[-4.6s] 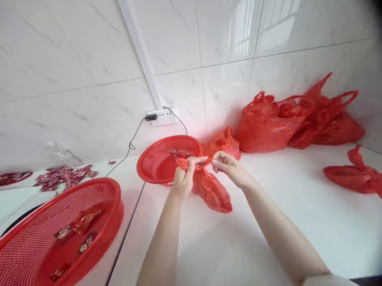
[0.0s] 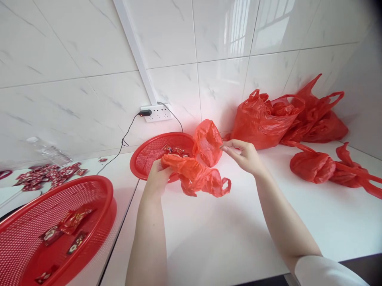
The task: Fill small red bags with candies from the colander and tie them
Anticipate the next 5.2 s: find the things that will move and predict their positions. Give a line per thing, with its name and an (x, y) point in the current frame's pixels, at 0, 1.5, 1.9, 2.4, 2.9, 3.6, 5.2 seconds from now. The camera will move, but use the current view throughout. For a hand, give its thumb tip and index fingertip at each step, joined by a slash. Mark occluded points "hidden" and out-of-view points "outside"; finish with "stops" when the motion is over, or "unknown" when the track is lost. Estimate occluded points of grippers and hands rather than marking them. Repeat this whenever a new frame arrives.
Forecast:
small red plastic bag: (196, 176) (225, 184) (215, 198) (205, 209) (207, 214) (202, 208) (197, 208)
red plastic colander: (161, 156) (161, 156) (161, 156) (161, 156) (161, 156) (161, 156) (196, 147)
bunch of wrapped candies: (174, 150) (174, 150) (174, 150) (174, 150) (174, 150) (174, 150) (216, 163)
left hand: (184, 165)/(182, 163) (224, 193)/(227, 195) (206, 187)/(207, 196) (202, 203)/(196, 207) (190, 222)/(182, 225) (190, 220)/(184, 218) (183, 188)/(181, 183)
right hand: (224, 148)/(222, 151) (223, 168)/(224, 168) (225, 175)/(226, 179) unknown

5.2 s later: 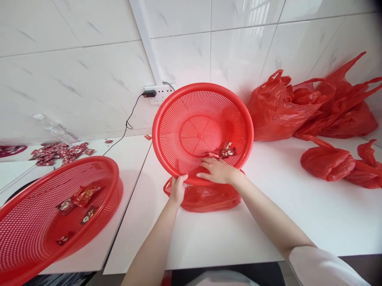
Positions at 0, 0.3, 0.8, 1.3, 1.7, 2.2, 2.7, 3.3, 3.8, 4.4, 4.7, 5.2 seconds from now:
red plastic colander: (202, 133) (189, 133) (182, 127) (194, 127) (185, 125) (186, 125) (187, 125) (167, 122) (184, 114) (152, 119) (53, 215) (28, 255)
red plastic colander: (57, 216) (57, 216) (57, 216) (57, 216) (57, 216) (57, 216) (57, 216) (57, 216) (57, 216) (128, 153) (141, 149) (163, 143)
bunch of wrapped candies: (222, 152) (207, 153) (202, 150) (208, 159) (203, 162) (199, 200) stops
bunch of wrapped candies: (79, 205) (79, 205) (79, 205) (79, 205) (79, 205) (79, 205) (79, 205) (79, 205) (79, 205) (113, 184) (131, 173) (169, 149)
left hand: (186, 175)/(185, 170) (181, 172)/(179, 167) (178, 172)/(175, 166) (183, 174)/(182, 173) (181, 172)/(178, 169) unknown
right hand: (198, 175)/(198, 167) (209, 172)/(202, 171) (203, 164)/(200, 153) (200, 171)/(195, 167) (201, 170)/(196, 167) (204, 163)/(206, 151) (202, 171)/(194, 171) (213, 146)/(221, 129) (220, 139)/(221, 142) (217, 145)/(215, 148) (173, 184)/(170, 184) (94, 233)/(100, 238)

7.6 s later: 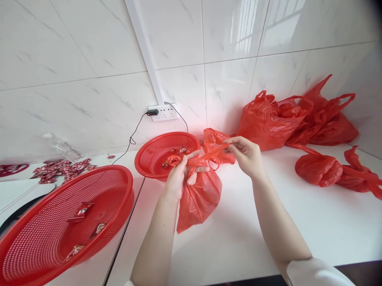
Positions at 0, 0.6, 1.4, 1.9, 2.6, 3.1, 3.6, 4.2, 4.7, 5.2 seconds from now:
small red plastic bag: (199, 193) (202, 191) (208, 185) (218, 188) (263, 178) (290, 172) stops
crumpled red bag of spare bags: (218, 145) (218, 145) (218, 145) (218, 145) (218, 145) (218, 145) (221, 149) (228, 170) (221, 169) (220, 169)
small red plastic bag: hidden hidden hidden hidden hidden hidden hidden hidden (186, 149) (201, 162)
left hand: (188, 155)/(201, 153) (201, 161)/(211, 174) (179, 157)/(187, 154) (192, 171)/(194, 173) (190, 167)/(191, 160) (190, 169)/(190, 164) (205, 169)/(208, 167) (224, 187)/(225, 188) (170, 151)/(178, 155) (194, 161)/(180, 173)
right hand: (228, 146)/(225, 144) (209, 179)/(198, 155) (229, 166)/(237, 170) (237, 160)/(244, 167) (261, 162)/(257, 163) (227, 162)/(223, 164) (233, 146)/(221, 145) (237, 151)/(228, 149) (227, 170)/(228, 149) (231, 149)/(234, 134)

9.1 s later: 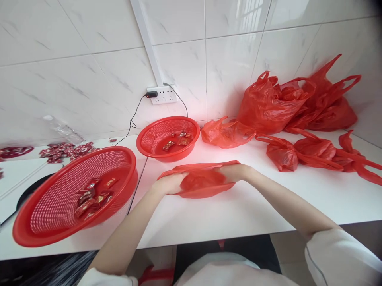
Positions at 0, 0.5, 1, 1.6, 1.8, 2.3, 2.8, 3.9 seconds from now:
red plastic colander: (168, 138) (168, 138) (168, 138) (168, 138) (168, 138) (168, 138) (170, 136) (176, 118)
bunch of wrapped candies: (177, 141) (177, 141) (177, 141) (177, 141) (177, 141) (177, 141) (179, 138) (193, 138)
left hand: (183, 187)/(190, 176) (190, 190)/(191, 187) (198, 185)/(195, 173) (199, 183)/(198, 170) (201, 187)/(198, 168) (196, 176)/(195, 163) (172, 155)/(175, 151) (183, 162)/(186, 155)

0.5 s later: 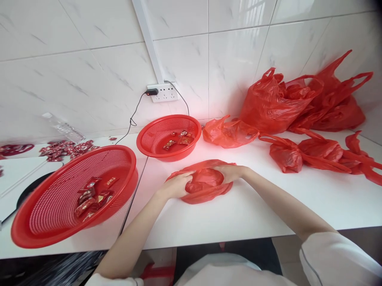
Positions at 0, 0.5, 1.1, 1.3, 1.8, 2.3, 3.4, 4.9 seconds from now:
red plastic colander: (169, 137) (169, 137) (169, 137) (169, 137) (169, 137) (170, 135) (177, 117) (183, 115)
bunch of wrapped candies: (178, 140) (178, 140) (178, 140) (178, 140) (178, 140) (179, 137) (195, 138) (200, 140)
left hand: (191, 190)/(192, 188) (199, 186)/(196, 173) (201, 183)/(199, 170) (202, 187)/(199, 168) (197, 176)/(196, 163) (173, 155)/(176, 151) (184, 162)/(187, 155) (186, 163)/(187, 161)
right hand: (219, 187)/(204, 170) (205, 185)/(197, 176) (209, 180)/(204, 179) (210, 187)/(201, 173) (211, 186)/(204, 167) (208, 157)/(203, 154) (197, 160)/(192, 158) (203, 153)/(198, 150)

